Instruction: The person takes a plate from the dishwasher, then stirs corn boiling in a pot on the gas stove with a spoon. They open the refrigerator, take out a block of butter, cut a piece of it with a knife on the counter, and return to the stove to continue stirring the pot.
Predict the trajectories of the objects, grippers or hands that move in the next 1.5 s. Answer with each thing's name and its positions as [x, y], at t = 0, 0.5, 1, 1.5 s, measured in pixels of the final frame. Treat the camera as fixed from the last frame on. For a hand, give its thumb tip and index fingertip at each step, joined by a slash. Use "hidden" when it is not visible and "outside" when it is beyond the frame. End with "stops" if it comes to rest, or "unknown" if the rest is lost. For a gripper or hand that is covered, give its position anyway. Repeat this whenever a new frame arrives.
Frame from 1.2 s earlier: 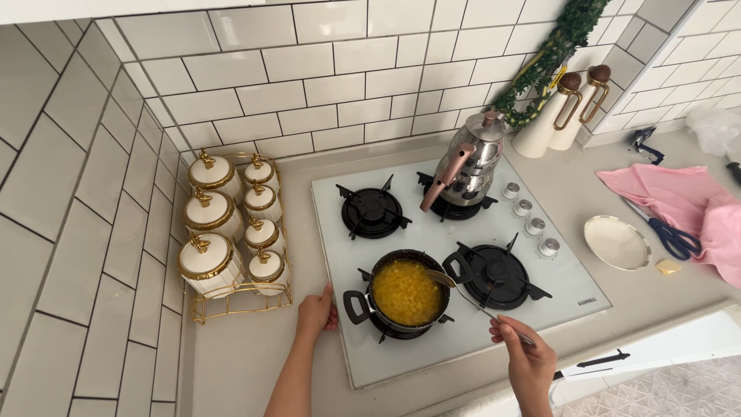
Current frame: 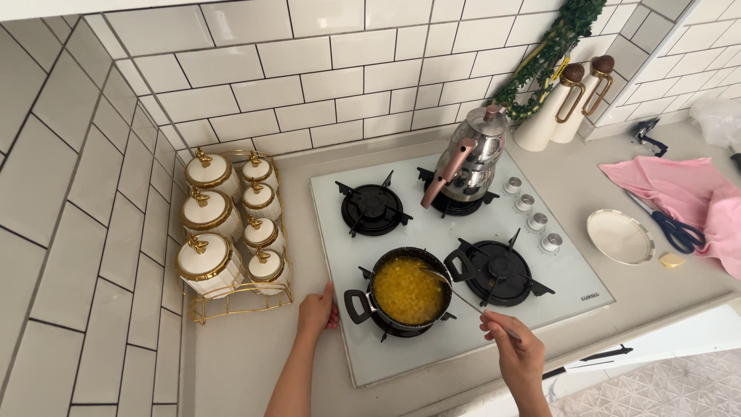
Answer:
metal spoon: [469, 303] [466, 304] [452, 289] [442, 299]
right hand: [491, 323]/[487, 311] [489, 325]/[484, 313] [473, 304]/[469, 293] [467, 317]/[460, 306]

